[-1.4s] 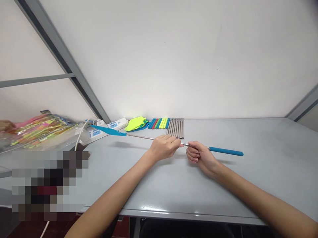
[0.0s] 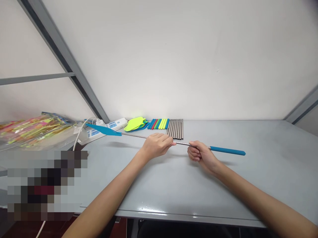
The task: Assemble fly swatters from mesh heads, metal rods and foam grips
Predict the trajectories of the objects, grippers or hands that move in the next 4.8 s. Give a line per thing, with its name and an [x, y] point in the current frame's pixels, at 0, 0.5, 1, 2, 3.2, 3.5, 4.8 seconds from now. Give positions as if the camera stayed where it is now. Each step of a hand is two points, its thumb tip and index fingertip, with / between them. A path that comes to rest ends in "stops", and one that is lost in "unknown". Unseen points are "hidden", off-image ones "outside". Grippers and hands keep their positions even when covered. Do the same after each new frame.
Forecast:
blue fly swatter with metal rod: [169, 141] [172, 143] [172, 139] [185, 146] [176, 136] [174, 137] [161, 149]
left hand: [174, 143]/[167, 144] [173, 146]/[168, 145] [161, 137]/[159, 138] [177, 149]/[175, 147] [163, 136]/[166, 134] [160, 140]/[172, 135] [180, 144]/[180, 158]
right hand: [190, 142]/[200, 152] [190, 143]/[198, 156] [198, 139]/[205, 150] [192, 143]/[200, 156] [203, 136]/[210, 148] [202, 136]/[207, 148] [188, 146]/[188, 160]

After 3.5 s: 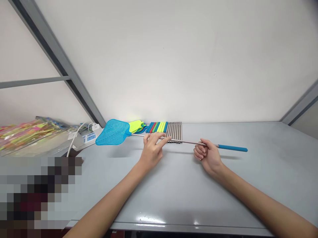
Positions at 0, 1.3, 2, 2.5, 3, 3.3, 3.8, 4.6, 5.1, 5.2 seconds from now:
blue fly swatter with metal rod: [173, 141] [159, 154] [157, 155] [159, 153] [159, 154] [160, 154] [162, 152] [166, 149] stops
left hand: [159, 144]/[171, 140] [179, 149]/[179, 164] [180, 149]/[189, 162] [179, 150]/[187, 162] [179, 151]/[186, 163] [179, 150]/[185, 163] [176, 150]/[171, 159] [174, 147]/[167, 153] [171, 145]/[163, 151] [170, 146]/[162, 153]
right hand: [201, 139]/[207, 152] [187, 151]/[188, 166] [187, 150]/[192, 163] [186, 150]/[190, 163] [185, 151]/[191, 164] [186, 151]/[191, 164] [185, 151]/[192, 162] [190, 147]/[201, 156] [191, 144]/[203, 153] [189, 145]/[199, 156]

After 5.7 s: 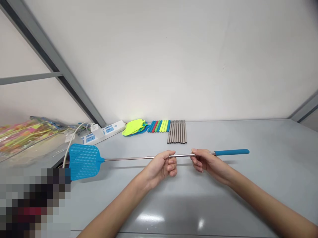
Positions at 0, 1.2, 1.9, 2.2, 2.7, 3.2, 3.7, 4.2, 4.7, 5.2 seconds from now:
blue fly swatter with metal rod: [166, 157] [164, 159] [164, 159] [164, 159] [163, 160] [163, 159] [163, 159] [164, 158] [164, 152] [160, 148]
left hand: [175, 151]/[169, 162] [176, 154]/[172, 163] [177, 154]/[172, 164] [177, 153]/[172, 164] [176, 154]/[171, 165] [176, 154]/[171, 165] [176, 154]/[170, 165] [177, 152]/[170, 165] [184, 147]/[182, 162] [186, 142]/[188, 158]
right hand: [194, 149]/[198, 164] [195, 151]/[200, 166] [195, 151]/[200, 166] [195, 151]/[200, 167] [194, 151]/[198, 166] [195, 151]/[197, 166] [196, 151]/[197, 166] [195, 151]/[191, 166] [193, 148]/[190, 161] [190, 142]/[192, 156]

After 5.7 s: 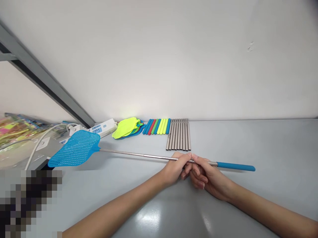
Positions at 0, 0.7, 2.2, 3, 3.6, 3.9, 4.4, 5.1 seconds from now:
blue fly swatter with metal rod: [159, 157] [161, 156] [165, 149] [162, 150] [160, 143] [161, 140] [158, 138] [162, 141]
left hand: [191, 154]/[188, 175] [191, 157]/[184, 170] [190, 149]/[178, 155] [180, 147]/[167, 156] [172, 141]/[159, 151] [166, 137]/[154, 147] [161, 135]/[148, 144] [174, 135]/[164, 150]
right hand: [195, 153]/[201, 175] [196, 154]/[203, 174] [197, 147]/[214, 161] [202, 146]/[221, 161] [204, 142]/[223, 153] [208, 139]/[226, 151] [209, 137]/[226, 147] [209, 139]/[222, 154]

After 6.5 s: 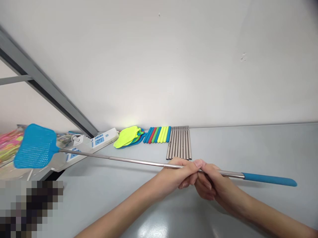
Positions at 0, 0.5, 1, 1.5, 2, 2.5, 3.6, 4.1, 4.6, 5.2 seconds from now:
blue fly swatter with metal rod: [160, 165] [157, 166] [162, 163] [164, 159] [160, 155] [163, 154] [157, 151] [160, 147] [162, 157] [163, 147]
left hand: [200, 159]/[189, 185] [190, 157]/[195, 185] [192, 162]/[186, 172] [188, 155]/[178, 165] [177, 152]/[168, 162] [171, 150]/[159, 161] [163, 148]/[152, 159] [169, 144]/[158, 157] [195, 165]/[192, 190] [208, 174]/[209, 162]
right hand: [199, 159]/[212, 186] [199, 159]/[215, 179] [201, 156]/[221, 173] [211, 151]/[233, 166] [213, 149]/[236, 162] [216, 148]/[239, 162] [217, 144]/[239, 159] [217, 142]/[236, 158] [216, 144]/[235, 160] [216, 145]/[233, 160]

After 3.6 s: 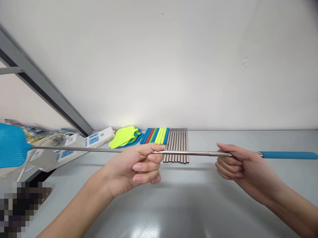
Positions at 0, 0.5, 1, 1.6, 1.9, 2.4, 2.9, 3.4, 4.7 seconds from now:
blue fly swatter with metal rod: [155, 152] [158, 148] [160, 159] [161, 147] [164, 152] [166, 149] [166, 152] [165, 152] [164, 148]
left hand: [162, 149]/[149, 160] [169, 144]/[156, 158] [196, 168]/[193, 196] [211, 179]/[213, 165] [211, 162]/[205, 160] [208, 161]/[197, 160] [206, 162]/[195, 162] [206, 162]/[193, 161] [203, 157]/[194, 157]
right hand: [220, 146]/[244, 163] [220, 144]/[240, 162] [219, 146]/[240, 163] [219, 146]/[237, 164] [217, 150]/[236, 167] [213, 155]/[231, 168] [212, 157]/[229, 170] [211, 156]/[231, 170] [214, 151]/[233, 165]

